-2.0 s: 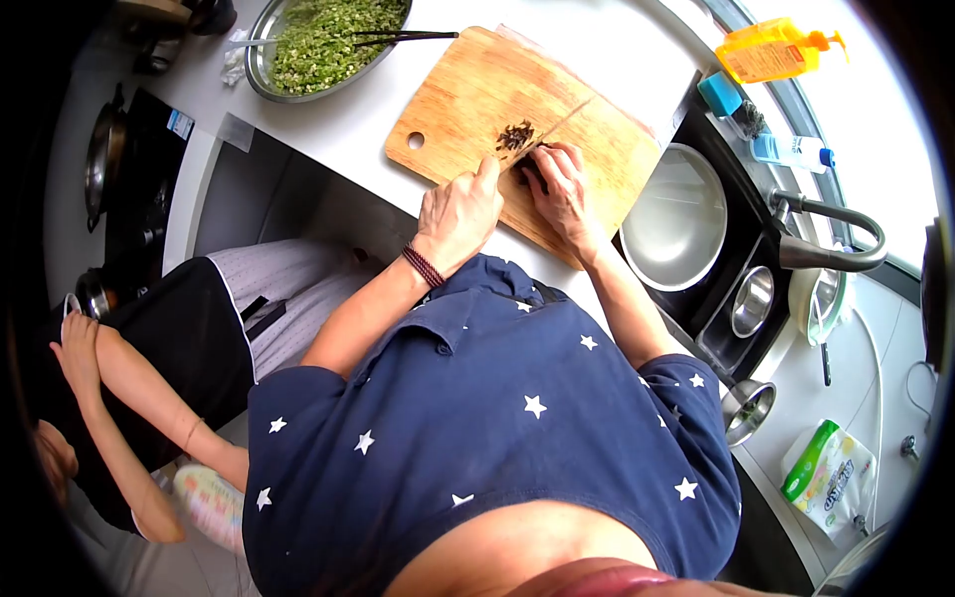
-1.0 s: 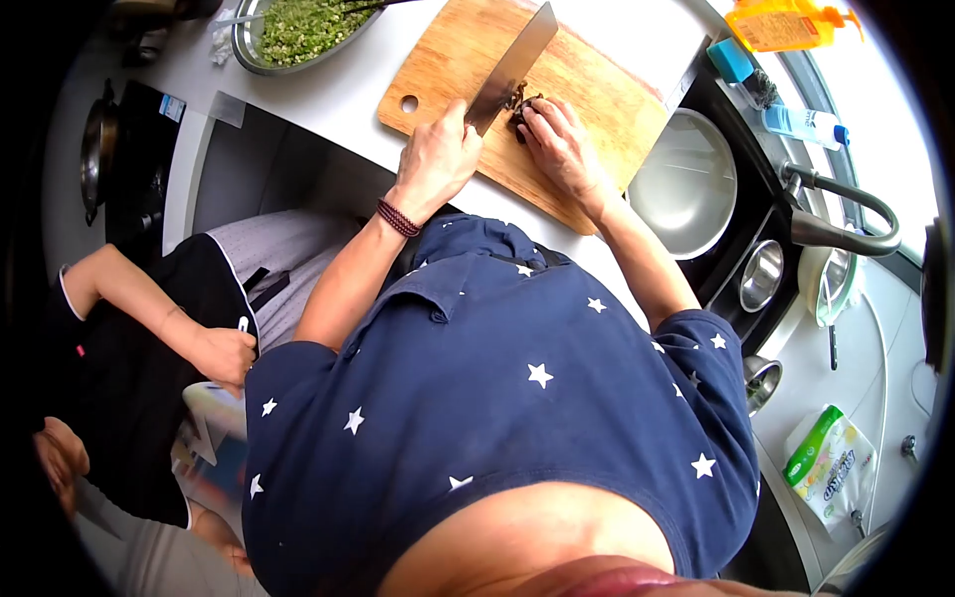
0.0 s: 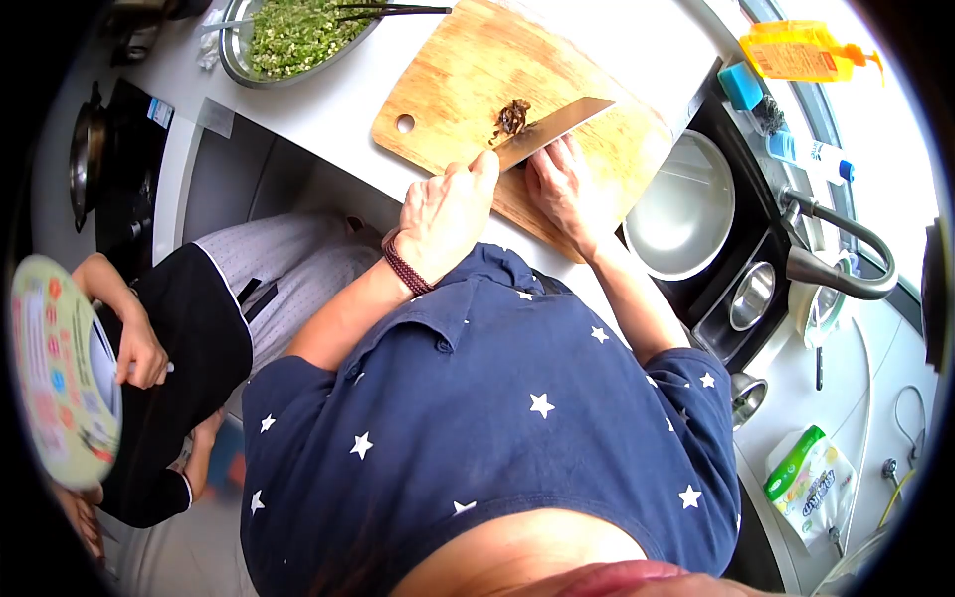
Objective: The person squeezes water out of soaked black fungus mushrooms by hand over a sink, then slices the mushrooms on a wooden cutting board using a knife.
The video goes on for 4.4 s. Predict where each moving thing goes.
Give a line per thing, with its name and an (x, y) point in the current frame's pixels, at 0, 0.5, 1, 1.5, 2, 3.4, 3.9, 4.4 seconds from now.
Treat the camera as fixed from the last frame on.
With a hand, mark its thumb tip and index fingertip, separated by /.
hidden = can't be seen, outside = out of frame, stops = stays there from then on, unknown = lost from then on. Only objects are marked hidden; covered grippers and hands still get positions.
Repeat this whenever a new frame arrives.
steel kitchen knife: (549, 130) (541, 124) (528, 101) (559, 118) (547, 131) (567, 126) (548, 137) (542, 135)
left hand: (477, 187)/(475, 168) (476, 177)/(469, 165) (481, 159)/(467, 152) (495, 168)/(487, 150) (478, 178)/(473, 165) (500, 168)/(497, 151) (478, 188)/(473, 174) (480, 175)/(476, 166)

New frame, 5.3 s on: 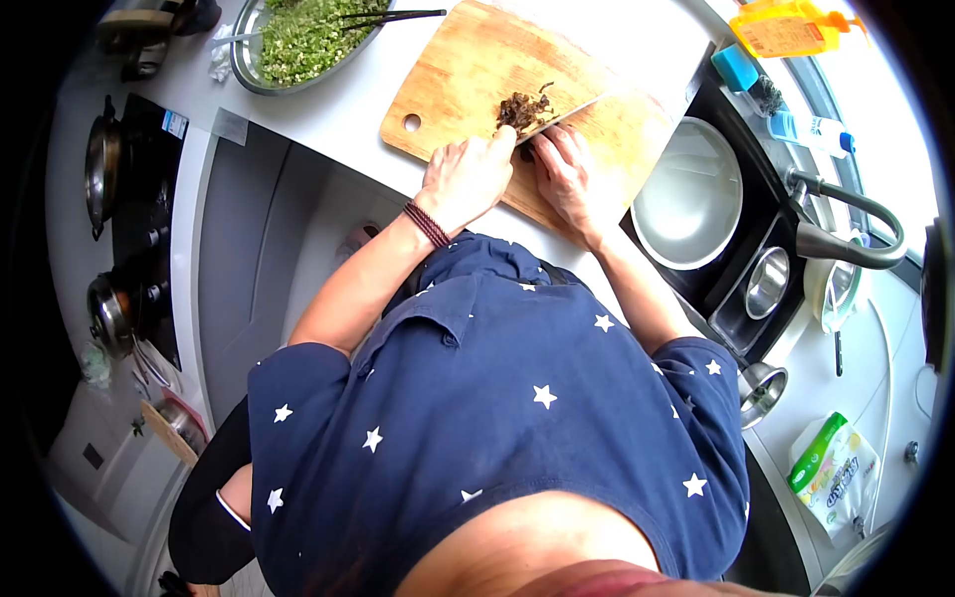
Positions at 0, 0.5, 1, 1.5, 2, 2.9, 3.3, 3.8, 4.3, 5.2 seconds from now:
steel kitchen knife: (557, 121) (522, 88) (523, 89) (550, 128) (553, 123) (545, 116) (557, 127) (553, 128) (556, 105) (547, 105)
bunch of black fungus: (531, 148) (527, 127) (530, 139) (546, 143) (539, 141) (533, 136) (538, 142) stops
left hand: (500, 155)/(494, 144) (479, 139)/(471, 130) (477, 147)/(469, 140) (485, 180)/(481, 165) (489, 170)/(485, 158) (497, 153)/(488, 147) (489, 173)/(487, 162) (488, 170)/(485, 161) (502, 149)/(493, 142) (497, 149)/(491, 141)

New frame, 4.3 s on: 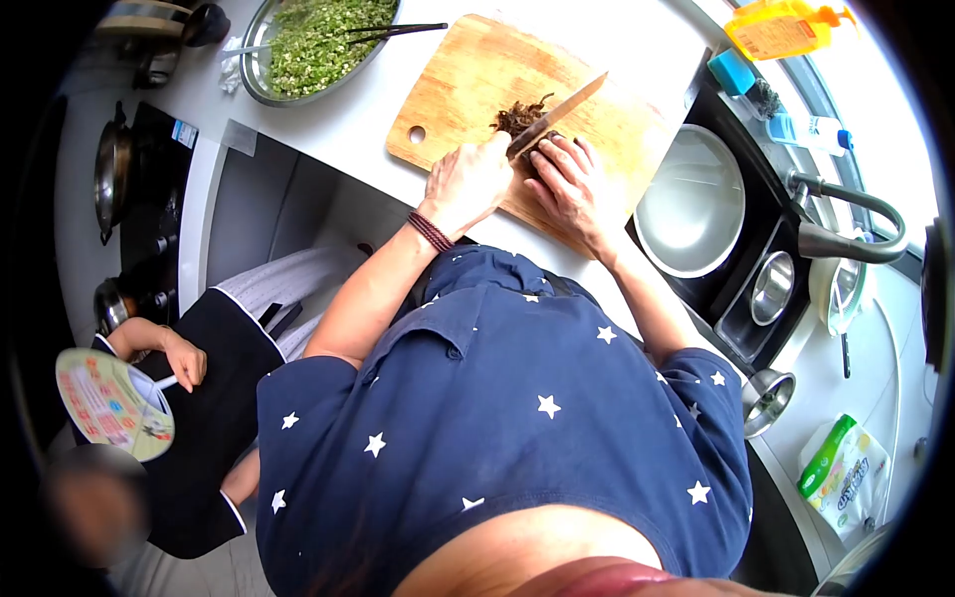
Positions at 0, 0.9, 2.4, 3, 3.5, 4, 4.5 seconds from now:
steel kitchen knife: (557, 115) (548, 115) (484, 181) (493, 180) (492, 173) (493, 166) (489, 178)
left hand: (505, 159)/(496, 152) (500, 159)/(494, 151) (422, 238)/(413, 234) (419, 240)/(414, 232) (423, 233)/(416, 229) (425, 227)/(416, 223) (426, 235)/(418, 228)
right hand: (537, 176)/(537, 156) (533, 166)/(540, 154) (546, 169)/(551, 160) (547, 172)/(555, 162) stops

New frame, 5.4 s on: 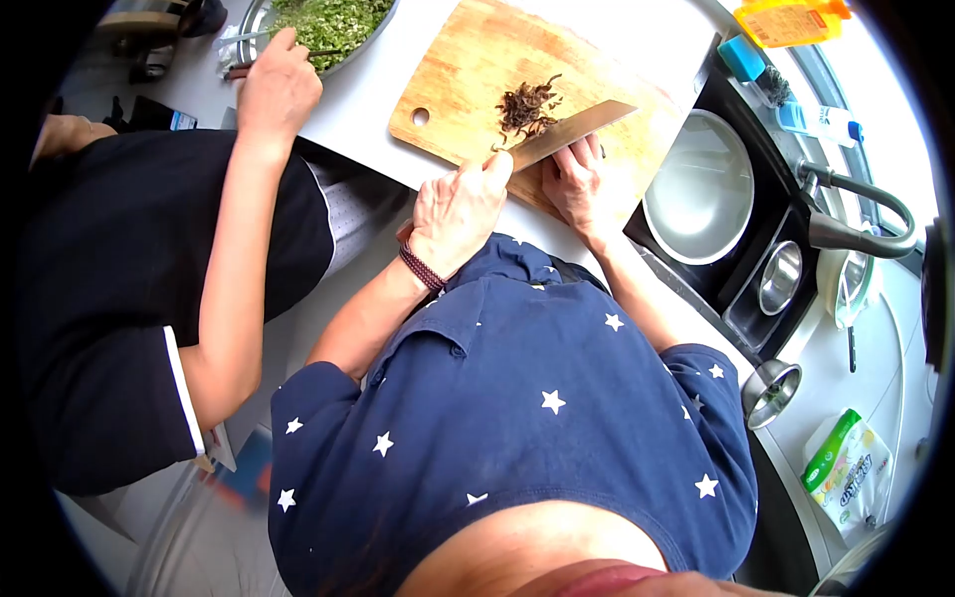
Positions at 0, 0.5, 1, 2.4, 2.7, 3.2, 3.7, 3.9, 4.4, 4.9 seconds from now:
steel kitchen knife: (567, 133) (536, 128) (488, 164) (485, 152) (530, 121) (572, 131) (560, 118) (576, 129) (569, 95) (587, 124)
bunch of black fungus: (557, 158) (556, 135) (555, 139) (562, 132) (559, 133) (560, 138) (564, 135) (561, 138) (560, 136) (557, 145)
left hand: (494, 182)/(493, 168) (484, 172)/(477, 165) (419, 223)/(410, 221) (428, 207)/(423, 198) (469, 180)/(465, 172) (498, 179)/(495, 170) (508, 156)/(499, 150) (506, 170)/(499, 164) (516, 139)/(507, 136) (527, 151)/(520, 143)

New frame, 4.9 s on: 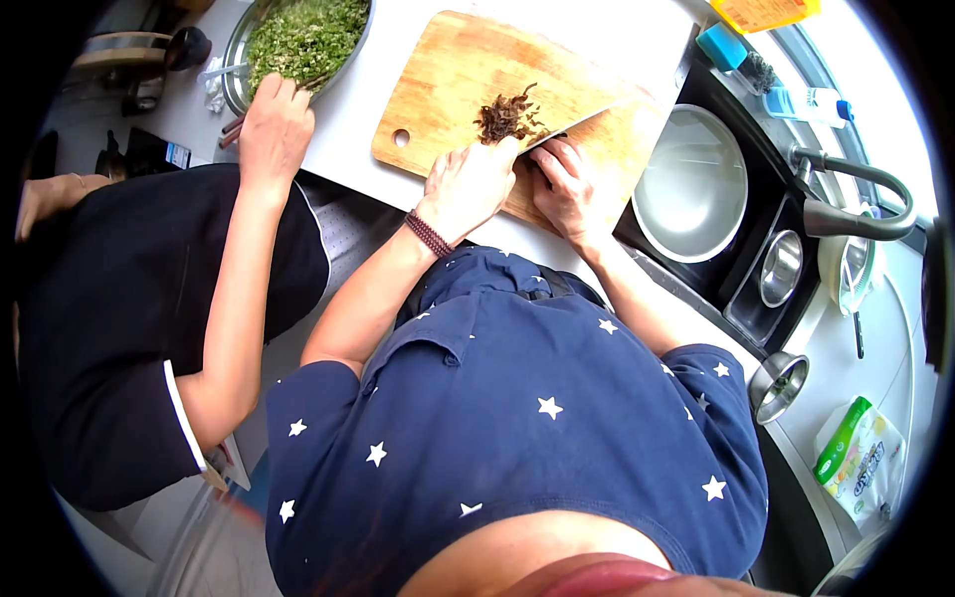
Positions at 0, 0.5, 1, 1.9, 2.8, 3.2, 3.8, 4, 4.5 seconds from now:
steel kitchen knife: (564, 131) (554, 140) (542, 99) (545, 121) (568, 133) (559, 147) (539, 118) (561, 146) (553, 110)
left hand: (506, 164)/(499, 156) (482, 184)/(478, 175) (495, 150)/(487, 146) (473, 170)/(470, 162) (501, 171)/(496, 163) (488, 196)/(483, 186) (490, 161)/(483, 158) (489, 191)/(484, 184) (504, 155)/(499, 147)

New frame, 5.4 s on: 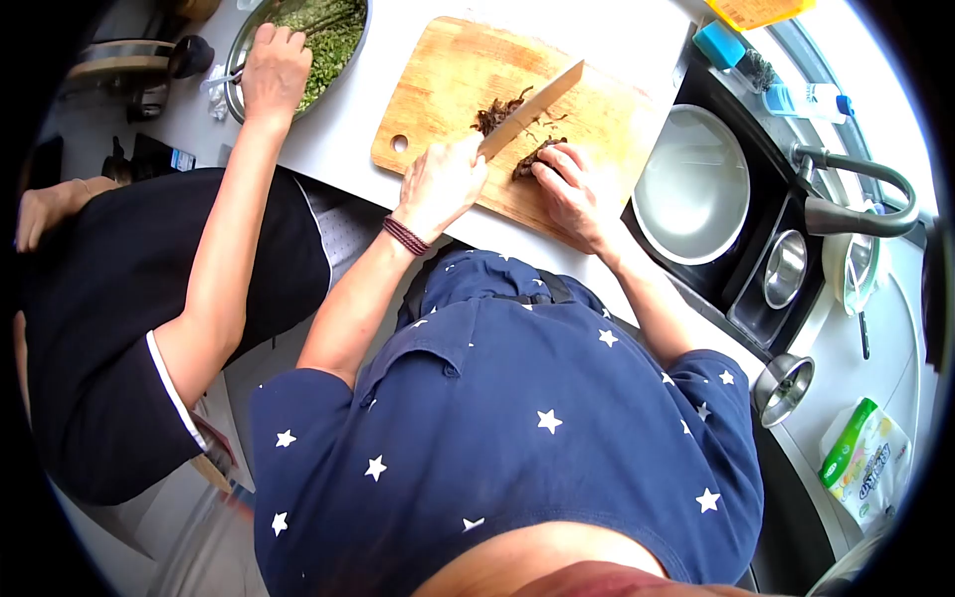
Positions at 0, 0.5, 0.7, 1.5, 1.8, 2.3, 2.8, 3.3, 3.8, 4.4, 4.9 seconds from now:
steel kitchen knife: (531, 110) (530, 111) (543, 138) (539, 118) (547, 145) (544, 131) (561, 140) (557, 141) (564, 134) (578, 136) (538, 105)
bunch of black fungus: (536, 157) (534, 151) (534, 153) (542, 153) (542, 160) (543, 155) (543, 165) (541, 164) (540, 165) (546, 173) (548, 169)
left hand: (480, 157)/(475, 150) (480, 164)/(472, 158) (495, 184)/(486, 178) (482, 182)/(479, 164) (480, 201)/(480, 187) (492, 176)/(487, 169) (493, 194)/(490, 181) (498, 182)/(490, 176) (513, 169)/(510, 158) (514, 179)/(511, 169) (497, 159)/(491, 156)
right hand: (548, 184)/(538, 166) (539, 183)/(534, 168) (539, 168)/(539, 157) (542, 176)/(537, 157) (540, 178)/(535, 153) (538, 179)/(539, 155) (538, 180)/(537, 152) (540, 178)/(538, 155) stops

